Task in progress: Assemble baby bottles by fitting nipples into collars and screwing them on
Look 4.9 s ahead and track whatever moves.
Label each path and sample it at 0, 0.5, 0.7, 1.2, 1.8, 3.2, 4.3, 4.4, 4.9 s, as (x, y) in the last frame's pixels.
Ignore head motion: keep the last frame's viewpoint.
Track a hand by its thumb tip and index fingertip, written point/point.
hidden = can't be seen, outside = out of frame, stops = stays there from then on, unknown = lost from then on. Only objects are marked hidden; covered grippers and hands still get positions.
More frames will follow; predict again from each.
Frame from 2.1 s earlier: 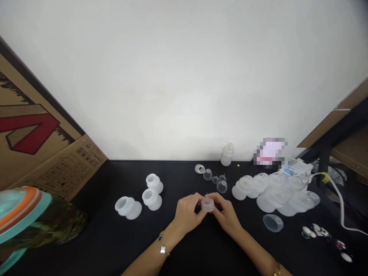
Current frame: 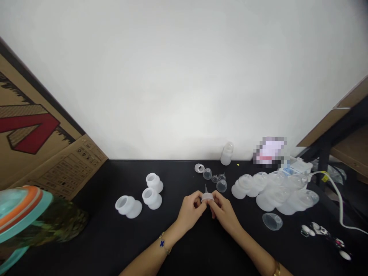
left hand: (206, 201)/(205, 204) (205, 199)/(202, 205) (206, 200)/(201, 208) (204, 204)/(199, 209) (204, 203)/(200, 210) (203, 199)/(203, 203) (204, 200)/(200, 208) stops
right hand: (208, 198)/(209, 204) (206, 199)/(203, 201) (206, 199)/(205, 204) (206, 201)/(211, 208) (206, 201)/(207, 208) (206, 198)/(203, 199) (207, 199)/(206, 206) (207, 200)/(207, 207) (207, 201)/(205, 200)

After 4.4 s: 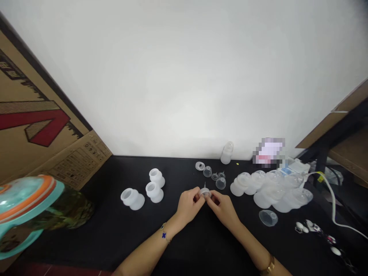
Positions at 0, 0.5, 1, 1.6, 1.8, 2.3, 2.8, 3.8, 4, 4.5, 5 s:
right hand: (206, 195)/(207, 202) (206, 196)/(205, 196) (208, 194)/(206, 191) (208, 196)/(206, 194) (208, 195)/(207, 196) (207, 195)/(207, 198) (207, 196)/(208, 200) (206, 197)/(209, 202) (206, 196)/(209, 202) (208, 195)/(206, 193) (208, 194)/(206, 191)

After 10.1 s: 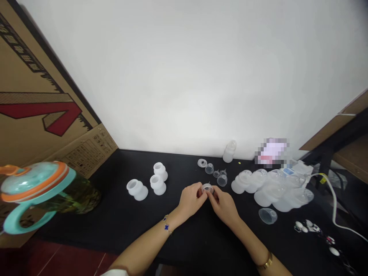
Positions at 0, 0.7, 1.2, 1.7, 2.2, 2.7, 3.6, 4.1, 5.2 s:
left hand: (204, 192)/(200, 197) (204, 190)/(201, 197) (204, 189)/(200, 197) (203, 188)/(201, 195) (205, 186)/(205, 186) (207, 186)/(207, 191) (207, 188)/(206, 192) (207, 188)/(205, 193) (206, 189)/(203, 195)
right hand: (207, 191)/(208, 194) (208, 191)/(209, 195) (207, 192)/(209, 197) (210, 190)/(208, 186) (209, 190)/(208, 190) (210, 189)/(208, 189) (209, 190)/(208, 191) (209, 190)/(208, 191) (209, 189)/(208, 194)

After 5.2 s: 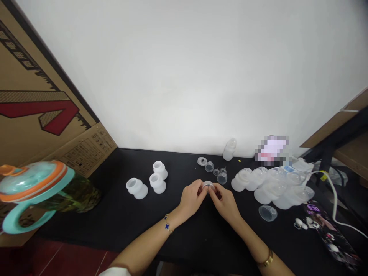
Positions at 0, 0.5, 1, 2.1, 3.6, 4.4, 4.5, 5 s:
left hand: (206, 187)/(203, 193) (206, 184)/(205, 191) (205, 188)/(208, 181) (206, 187)/(208, 186) (207, 188)/(203, 195) stops
right hand: (209, 187)/(208, 192) (210, 187)/(208, 188) (211, 187)/(211, 183) (209, 188)/(206, 184) (211, 189)/(208, 188) (211, 189)/(210, 193) stops

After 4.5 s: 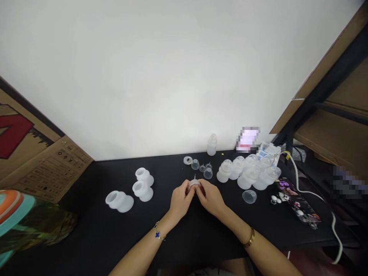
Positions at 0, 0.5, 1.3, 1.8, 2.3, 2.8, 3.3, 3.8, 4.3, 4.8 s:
right hand: (197, 186)/(197, 190) (197, 186)/(198, 191) (197, 186)/(198, 190) (197, 185)/(197, 188) (196, 186)/(196, 188) (196, 186)/(196, 189) (196, 186)/(199, 191) (196, 185)/(195, 182) (197, 185)/(195, 183) (196, 186)/(196, 186)

